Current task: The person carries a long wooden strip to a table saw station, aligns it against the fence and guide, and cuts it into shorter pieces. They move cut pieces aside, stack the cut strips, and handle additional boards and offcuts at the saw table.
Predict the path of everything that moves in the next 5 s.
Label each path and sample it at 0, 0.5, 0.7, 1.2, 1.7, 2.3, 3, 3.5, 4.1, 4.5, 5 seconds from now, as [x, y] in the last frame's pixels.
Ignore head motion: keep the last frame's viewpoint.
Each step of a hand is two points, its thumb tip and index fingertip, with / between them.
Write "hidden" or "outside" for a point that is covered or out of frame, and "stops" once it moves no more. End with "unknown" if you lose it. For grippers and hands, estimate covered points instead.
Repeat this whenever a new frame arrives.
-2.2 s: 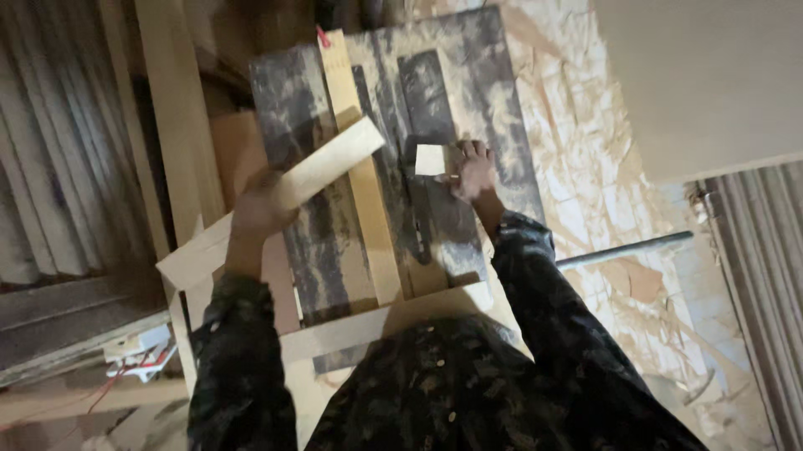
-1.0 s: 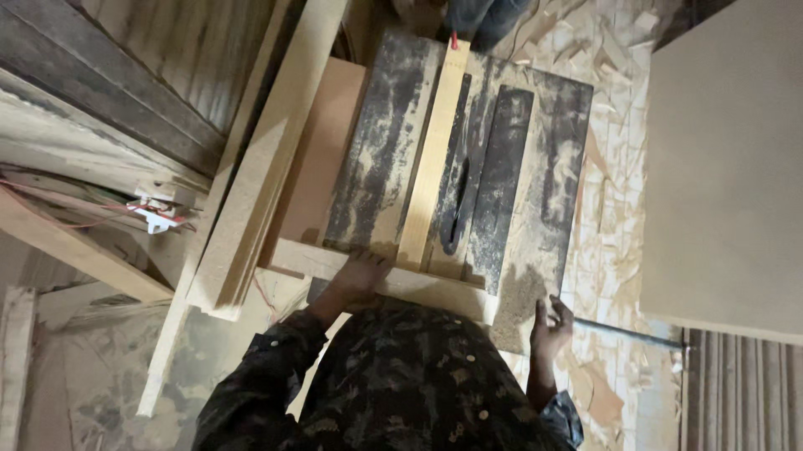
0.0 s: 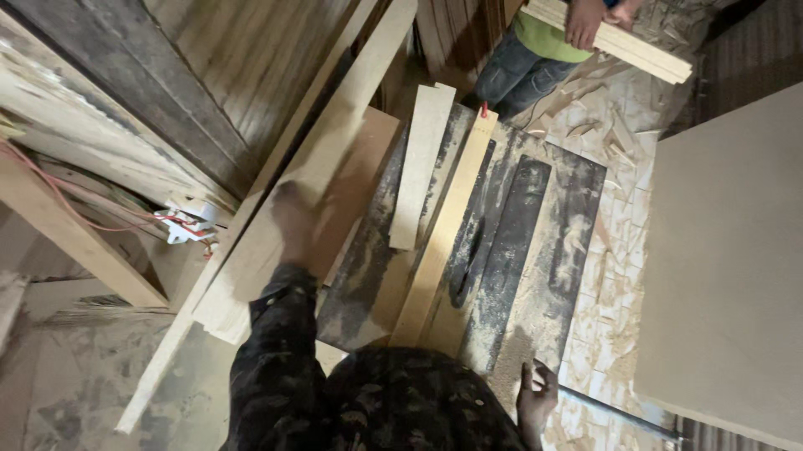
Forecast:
short wooden strip with pencil mark: [270, 251] [274, 213] [280, 221] [341, 285] [372, 308] [377, 308] [381, 310] [359, 303] [357, 271] [374, 238] [373, 234]
long pale wooden strip: [314, 163] [321, 155] [329, 140] [513, 229] [463, 354] [466, 353] [469, 354] [464, 350] [481, 319] [500, 280] [506, 264]
left hand: [338, 194]/[293, 170] [297, 224]/[263, 205] [306, 239]/[272, 239] [344, 306]/[332, 264] [376, 328]/[393, 300] [295, 269]/[308, 246] [294, 278]/[310, 254] [405, 331]/[424, 310] [423, 321]/[442, 288] [422, 279]/[441, 250] [420, 276]/[438, 247]
right hand: [527, 360]/[538, 358] [525, 357]/[538, 351] [517, 367]/[529, 363] [509, 364]/[531, 354] [463, 370]/[468, 337] [459, 355]/[469, 316] [459, 357]/[468, 319] [453, 362]/[466, 329] [497, 350]/[519, 319] [485, 301]/[505, 274] [488, 301]/[508, 274]

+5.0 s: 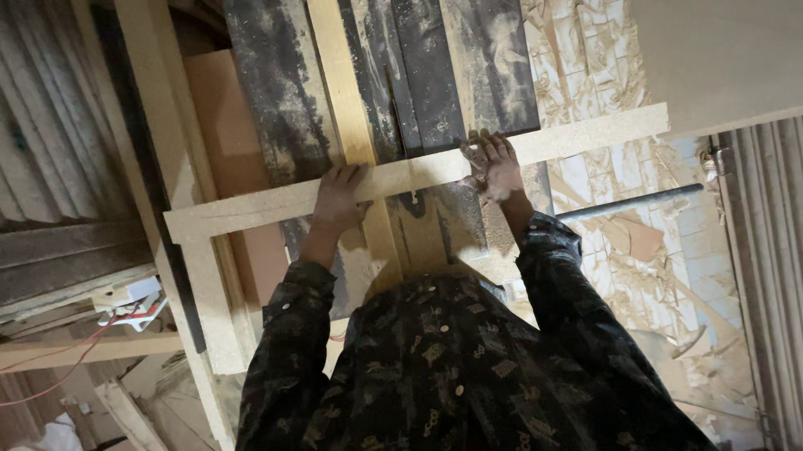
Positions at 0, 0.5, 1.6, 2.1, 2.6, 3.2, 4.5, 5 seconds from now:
short wooden strip with pencil mark: [291, 202] [284, 188] [327, 250] [341, 271] [403, 216] [519, 164] [405, 210] [300, 221]
long pale wooden strip: [420, 172] [412, 156] [327, 257] [340, 271] stops
cut pale wooden strip: hidden hidden [627, 136] [695, 143] [664, 169] [606, 101] [505, 179] [326, 209]
left hand: [371, 205]/[366, 164] [371, 190]/[365, 146] [399, 253]/[390, 213] [401, 255]/[396, 218] [416, 269]/[361, 211] [535, 225]/[501, 141] [440, 233]/[421, 171] [338, 229]/[332, 189]
right hand: [455, 181]/[458, 140] [454, 165]/[457, 123] [619, 155]/[627, 121] [759, 220]/[734, 97] [698, 249]/[660, 131] [587, 206]/[562, 145] [556, 231]/[545, 158] [452, 218]/[458, 164]

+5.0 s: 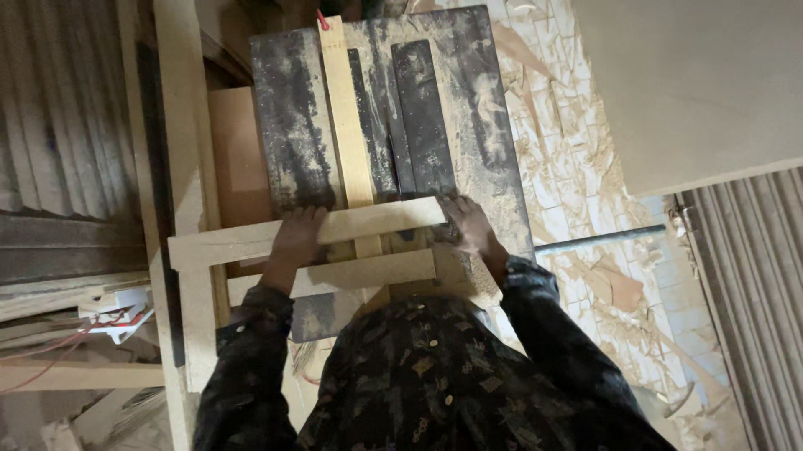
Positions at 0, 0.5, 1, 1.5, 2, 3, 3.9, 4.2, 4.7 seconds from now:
short wooden strip with pencil mark: [295, 233] [290, 225] [284, 218] [279, 204] [266, 181] [313, 261] [190, 301] [192, 296] [180, 283]
long pale wooden strip: [333, 277] [333, 277] [333, 277] [333, 277] [333, 277] [317, 254] [305, 94] stops
cut pale wooden strip: [320, 228] [313, 225] [306, 223] [299, 211] [263, 195] [321, 258] [292, 86] stops
long pale wooden strip: hidden hidden hidden hidden [178, 162] [178, 162] [178, 162] [185, 201] [135, 161]
left hand: [329, 244]/[327, 206] [336, 238]/[327, 194] [328, 234]/[323, 191] [326, 218]/[318, 173] [320, 187]/[307, 148] [354, 253]/[343, 222] [214, 210]/[151, 206] [220, 258]/[170, 260] [210, 289]/[192, 294]
right hand: [434, 240]/[440, 191] [435, 226]/[427, 183] [427, 218]/[426, 181] [421, 206]/[417, 161] [422, 170]/[438, 135] [510, 202]/[539, 183] [481, 246]/[495, 227] [477, 222]/[489, 201] [465, 251]/[474, 231]

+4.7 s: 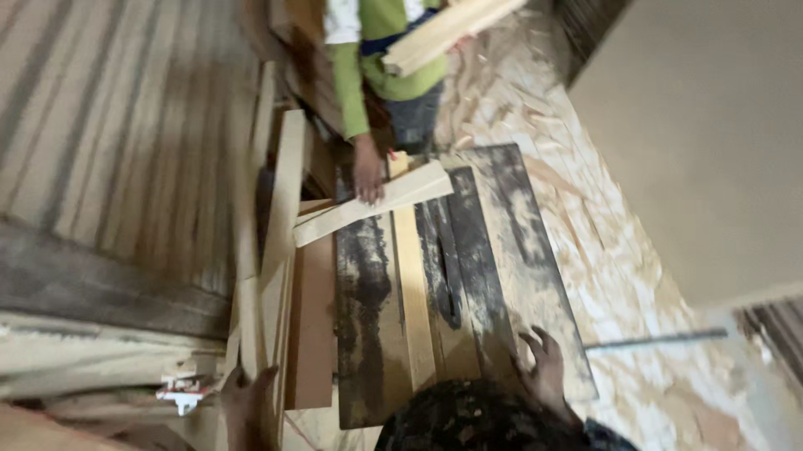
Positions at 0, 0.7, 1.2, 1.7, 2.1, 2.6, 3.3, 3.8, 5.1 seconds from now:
short wooden strip with pencil mark: [251, 357] [338, 374] [371, 364] [368, 368] [379, 373] [376, 374] [357, 371] [353, 311] [355, 295]
long pale wooden strip: [245, 251] [518, 322] [486, 345] [487, 351] [486, 353] [490, 353] [469, 355] [461, 305] [353, 310]
left hand: [274, 366]/[257, 370] [379, 388]/[379, 340] [386, 381]/[386, 344] [288, 396]/[258, 373] [300, 404]/[276, 387] [299, 399]/[277, 382] [431, 378]/[425, 343] [407, 323]/[406, 286] [402, 296]/[392, 267]
right hand: [514, 355]/[523, 334] [509, 373]/[518, 361] [485, 360]/[469, 329] [473, 367]/[456, 334] [471, 371]/[462, 341] [469, 377]/[458, 342] [484, 367]/[482, 321] [487, 319]/[489, 278] [480, 288]/[483, 252]

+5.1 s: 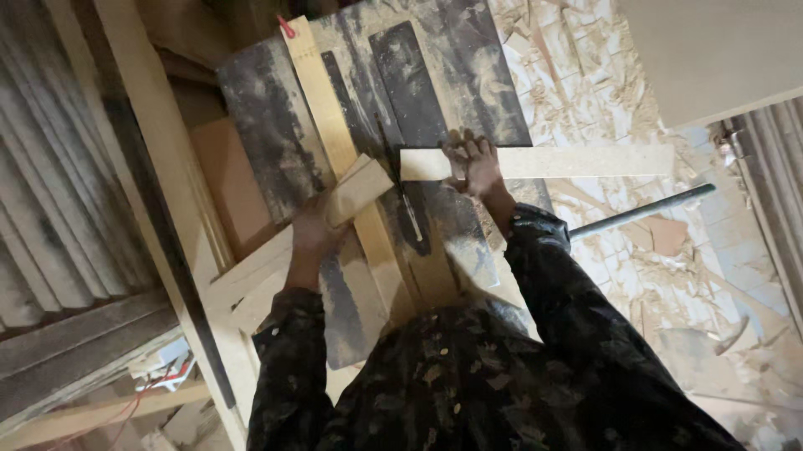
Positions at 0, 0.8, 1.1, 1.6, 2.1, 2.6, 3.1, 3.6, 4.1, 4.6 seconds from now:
short wooden strip with pencil mark: [301, 234] [203, 160] [178, 257] [479, 274] [490, 246] [532, 266] [353, 281] [316, 273] [307, 251] [306, 243]
long pale wooden strip: [307, 241] [261, 156] [253, 163] [253, 163] [253, 163] [253, 163] [253, 163] hidden hidden hidden
cut pale wooden strip: [537, 162] [534, 186] [564, 163] [635, 254] [555, 275] [599, 236] [392, 264] [341, 263] [331, 242] [330, 236]
left hand: [356, 219]/[335, 187] [289, 138]/[249, 82] [235, 237]/[137, 232] [489, 321]/[446, 255] [511, 286]/[479, 225] [539, 290]/[512, 223] [410, 276]/[385, 230] [375, 272]/[363, 228] [371, 251]/[359, 210] [366, 245]/[354, 202]
right hand: [443, 185]/[440, 140] [470, 197]/[480, 155] [532, 196]/[576, 152] [624, 343]/[574, 192] [511, 360]/[536, 246] [562, 338]/[587, 233] [531, 253]/[552, 186] [459, 238]/[445, 198] [452, 219]/[441, 178] [446, 212]/[440, 172]

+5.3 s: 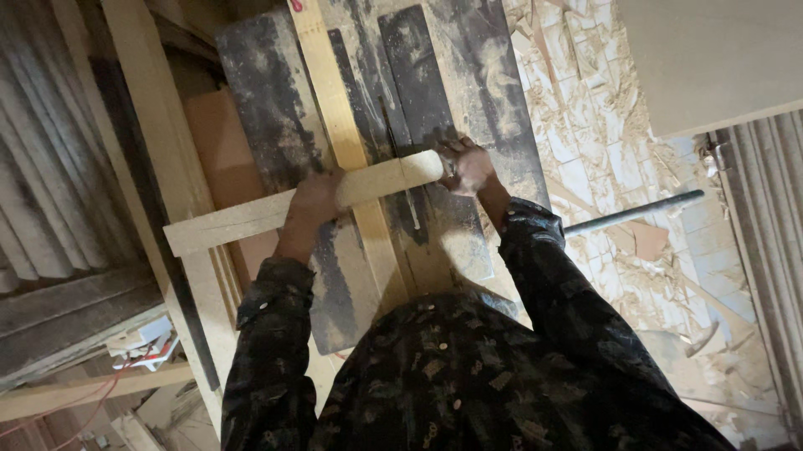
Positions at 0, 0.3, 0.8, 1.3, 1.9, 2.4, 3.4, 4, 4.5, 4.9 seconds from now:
short wooden strip with pencil mark: [286, 207] [282, 203] [284, 204] [278, 188] [281, 191] [275, 189] [279, 200] [260, 245] [250, 161] [263, 85]
cut pale wooden strip: [311, 200] [282, 207] [284, 206] [278, 191] [280, 194] [274, 192] [279, 203] [260, 248] [251, 166] [333, 107]
small wooden offcut: hidden [431, 147] [456, 167] [468, 195] [481, 209] [481, 206] [487, 213] [527, 103] hidden hidden
left hand: [353, 204]/[343, 171] [348, 189]/[342, 158] [346, 193]/[340, 155] [339, 172]/[345, 142] [350, 190]/[342, 152] [352, 189]/[340, 149] [352, 189]/[339, 146] [334, 244]/[328, 203] [337, 172]/[342, 113] [357, 89]/outside
right hand: [438, 182]/[430, 141] [437, 174]/[439, 133] [460, 190]/[476, 154] [466, 216]/[487, 183] [479, 234]/[503, 198] [473, 228]/[501, 195] [481, 235]/[507, 204] [537, 117]/[588, 61] [517, 202]/[545, 186] [503, 247]/[520, 231]

